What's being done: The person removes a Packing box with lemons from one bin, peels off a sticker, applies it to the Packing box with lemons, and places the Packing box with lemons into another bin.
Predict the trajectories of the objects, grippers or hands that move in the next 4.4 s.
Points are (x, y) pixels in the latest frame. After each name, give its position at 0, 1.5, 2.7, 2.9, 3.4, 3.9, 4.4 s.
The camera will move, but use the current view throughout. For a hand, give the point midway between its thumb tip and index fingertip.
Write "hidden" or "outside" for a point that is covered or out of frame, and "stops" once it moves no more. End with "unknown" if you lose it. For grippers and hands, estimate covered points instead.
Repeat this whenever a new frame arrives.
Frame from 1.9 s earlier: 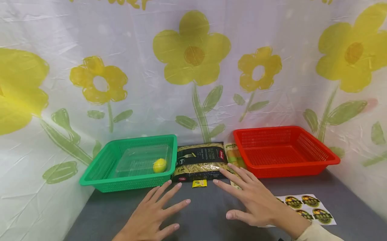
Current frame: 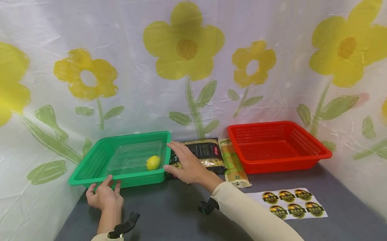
clear plastic box with lemon: (135, 158) (132, 158) (126, 157) (126, 154) (126, 148) (134, 145) (148, 150)
right hand: (162, 154) (146, 148) (148, 149) (149, 145) (150, 139) (161, 136) (176, 142)

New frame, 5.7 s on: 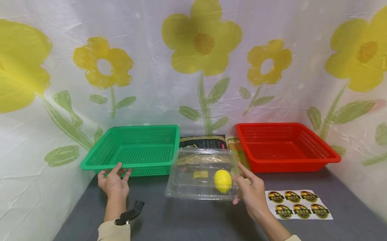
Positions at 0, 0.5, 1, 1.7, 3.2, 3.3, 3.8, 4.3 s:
clear plastic box with lemon: (203, 175) (207, 190) (208, 192) stops
round black and yellow sticker: (276, 197) (276, 197) (276, 197) hidden (275, 196) (275, 196) (275, 196) (271, 189)
left hand: (112, 164) (114, 165) (127, 169) (173, 178) stops
right hand: (230, 168) (232, 180) (233, 185) (249, 175) (267, 194) (267, 194) (269, 191) (265, 184)

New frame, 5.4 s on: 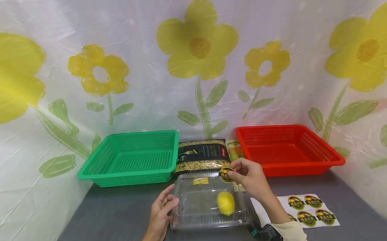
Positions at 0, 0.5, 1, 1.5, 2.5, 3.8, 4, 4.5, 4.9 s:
clear plastic box with lemon: (209, 199) (209, 200) (208, 200) (208, 200) (208, 200) (208, 198) (207, 195) (216, 180) (232, 155)
round black and yellow sticker: (227, 175) (211, 185) (207, 190) (207, 191) (208, 191) (207, 189) (204, 185) (213, 170) (230, 146)
left hand: (172, 187) (172, 187) (172, 187) (172, 187) (171, 187) (173, 190) (170, 188) (179, 170) (195, 149)
right hand: (223, 171) (208, 181) (205, 186) (205, 187) (217, 174) (303, 162) stops

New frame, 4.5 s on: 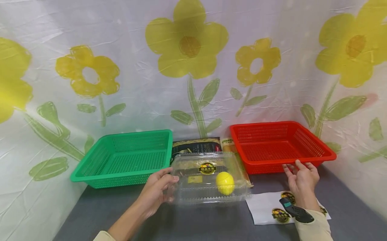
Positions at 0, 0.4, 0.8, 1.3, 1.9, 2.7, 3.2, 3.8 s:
clear plastic box with lemon: (209, 178) (225, 153) (249, 140) (265, 137) (268, 142) (269, 145) stops
round black and yellow sticker: (207, 169) (223, 144) (246, 130) (262, 126) (270, 137) (269, 140) stops
left hand: (172, 170) (188, 148) (215, 134) (233, 130) (247, 140) (246, 142) (244, 146) (213, 148)

